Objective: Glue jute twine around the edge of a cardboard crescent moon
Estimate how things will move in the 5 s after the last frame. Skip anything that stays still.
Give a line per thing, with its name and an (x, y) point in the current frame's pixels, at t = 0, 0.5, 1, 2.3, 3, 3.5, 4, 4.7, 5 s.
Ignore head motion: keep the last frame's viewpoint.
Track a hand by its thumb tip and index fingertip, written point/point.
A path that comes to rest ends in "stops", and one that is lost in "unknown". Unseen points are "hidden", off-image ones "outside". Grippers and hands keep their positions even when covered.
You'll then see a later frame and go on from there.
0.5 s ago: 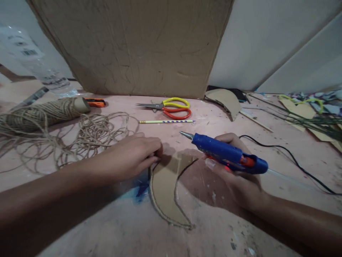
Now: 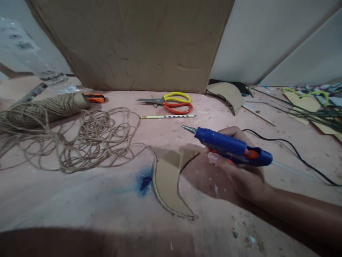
blue hot glue gun: (231, 148) (228, 148) (218, 163) (215, 169) (220, 171) (217, 170) (211, 186) (208, 183) (205, 184)
twine-edged cardboard crescent: (167, 180) (167, 180) (168, 184) (170, 177) (176, 191) (151, 201) (144, 196) stops
right hand: (204, 151)/(213, 144) (204, 153)/(211, 146) (204, 166)/(203, 164) (200, 170)/(200, 162) (201, 174)/(202, 167) (199, 172)/(200, 166) (199, 187)/(199, 180) (193, 180)/(197, 179) (203, 183)/(197, 178)

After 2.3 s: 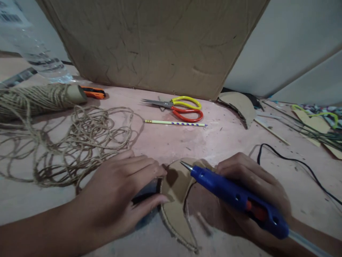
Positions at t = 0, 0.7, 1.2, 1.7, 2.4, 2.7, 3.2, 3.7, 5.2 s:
blue hot glue gun: (238, 198) (243, 203) (242, 202) (235, 224) (229, 217) (227, 221) (224, 218) (224, 220) (227, 219)
twine-edged cardboard crescent: (175, 198) (182, 217) (152, 231) (142, 222) (141, 223) (142, 223) (143, 224) stops
left hand: (171, 191)/(165, 180) (164, 187)/(170, 197) (149, 182)/(161, 197) (166, 200)/(151, 196) (169, 171)/(158, 180) (169, 171)/(161, 178) (167, 167)/(163, 172) (168, 167)/(160, 173) (164, 164)/(160, 173)
right hand: (215, 196)/(218, 187) (217, 201)/(219, 192) (215, 199)/(219, 193) (219, 225)/(215, 210) (208, 210)/(213, 208) (227, 221)/(212, 206) (207, 211)/(209, 210) (207, 207)/(212, 206) (211, 210)/(213, 209)

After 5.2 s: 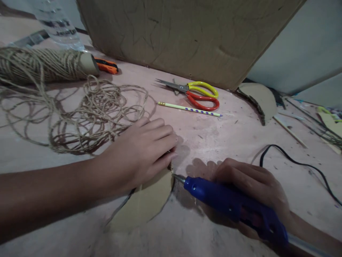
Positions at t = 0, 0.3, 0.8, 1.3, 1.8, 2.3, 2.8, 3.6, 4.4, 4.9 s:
blue hot glue gun: (234, 205) (234, 206) (236, 205) (236, 208) (236, 209) (237, 213) (238, 215) (238, 220) (240, 224) (240, 227)
right hand: (218, 194)/(220, 194) (218, 193)/(219, 194) (220, 191)/(219, 195) (220, 196)/(224, 198) (230, 200)/(224, 197) (236, 218)/(222, 200) (224, 201)/(223, 201) (217, 198)/(224, 206) (219, 193)/(224, 210) (218, 193)/(226, 213)

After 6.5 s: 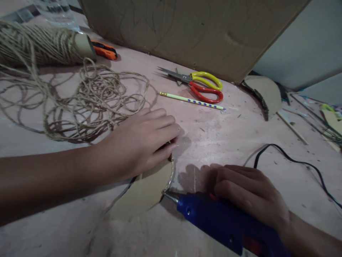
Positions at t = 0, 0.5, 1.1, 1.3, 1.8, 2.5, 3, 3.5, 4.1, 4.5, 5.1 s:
blue hot glue gun: (234, 226) (230, 227) (227, 230) (227, 231) (224, 232) (243, 142) (228, 139) (233, 133) stops
twine-edged cardboard crescent: (150, 187) (151, 186) (151, 186) (150, 187) (150, 186) (146, 186) (142, 189) (152, 185) (196, 179) (194, 161) (189, 159)
loose jute twine: (97, 99) (98, 99) (98, 99) (98, 100) (98, 99) (86, 93) (98, 93) (97, 102) (93, 119) (95, 109) (102, 109)
left hand: (176, 139)/(171, 146) (176, 139)/(171, 146) (176, 140)/(168, 148) (175, 142)/(170, 148) (176, 141)/(169, 148) (150, 155)/(167, 156) (145, 157)/(149, 152) unknown
right hand: (216, 188)/(225, 212) (215, 191)/(222, 219) (212, 193)/(219, 222) (213, 193)/(219, 222) (212, 198)/(219, 228) (239, 144)/(233, 137) (243, 142)/(228, 124) outside/(149, 256) (189, 194)/(199, 181) (208, 177)/(193, 168) (207, 185)/(189, 177)

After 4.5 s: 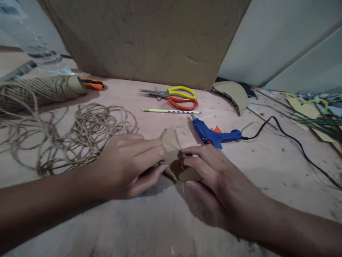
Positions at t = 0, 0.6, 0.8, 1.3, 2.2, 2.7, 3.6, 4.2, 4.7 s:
twine-edged cardboard crescent: (178, 163) (173, 162) (173, 163) (172, 164) stops
left hand: (163, 159)/(158, 166) (156, 160)/(157, 170) (151, 166)/(155, 175) (144, 167)/(155, 181) (153, 167)/(152, 182) (150, 162)/(155, 171) (150, 161)/(148, 174) (149, 162)/(147, 174) (151, 162)/(144, 178)
right hand: (193, 175)/(179, 169) (193, 182)/(175, 177) (197, 188)/(177, 186) (195, 190)/(178, 185) (189, 190)/(173, 186) (187, 189)/(173, 186) (186, 186)/(169, 183) (185, 184)/(167, 181) (190, 184)/(167, 180)

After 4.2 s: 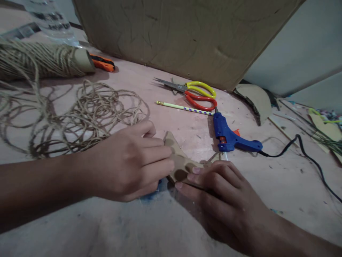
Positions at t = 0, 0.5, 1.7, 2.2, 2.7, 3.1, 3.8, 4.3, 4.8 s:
twine-edged cardboard crescent: (184, 168) (183, 167) (184, 169) (184, 169) (184, 169) (184, 170) (184, 173) (185, 178) (188, 176)
loose jute twine: (95, 116) (92, 118) (86, 119) (88, 118) (89, 118) (90, 118) (90, 117) (89, 118) (85, 119)
left hand: (159, 163)/(155, 177) (161, 163)/(152, 181) (161, 162)/(157, 177) (164, 158)/(159, 173) (164, 158)/(157, 174) (164, 161)/(156, 174) (164, 160)/(156, 175) (161, 158)/(163, 164) (166, 159)/(174, 152)
right hand: (197, 194)/(176, 187) (202, 195)/(177, 186) (203, 197)/(177, 183) (201, 193)/(173, 181) (200, 191)/(170, 179) (196, 190)/(170, 179) (200, 195)/(174, 181) (203, 192)/(182, 176) (219, 178)/(212, 184)

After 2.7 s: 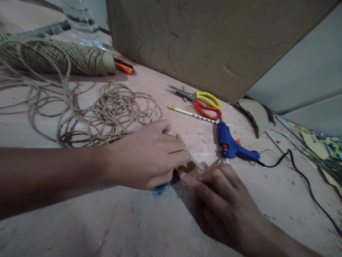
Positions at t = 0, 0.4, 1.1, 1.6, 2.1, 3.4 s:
twine-edged cardboard crescent: (191, 169) (191, 170) (191, 172) (192, 177) (195, 175) (200, 210)
left hand: (175, 157)/(167, 171) (174, 160)/(166, 171) (174, 159)/(165, 172) (170, 157)/(172, 162) (174, 159)/(181, 153) (163, 191)/(185, 181)
right hand: (204, 191)/(178, 176) (200, 190)/(178, 177) (204, 194)/(182, 179) (207, 191)/(190, 175) (223, 179)/(218, 182) (323, 122)/(323, 132)

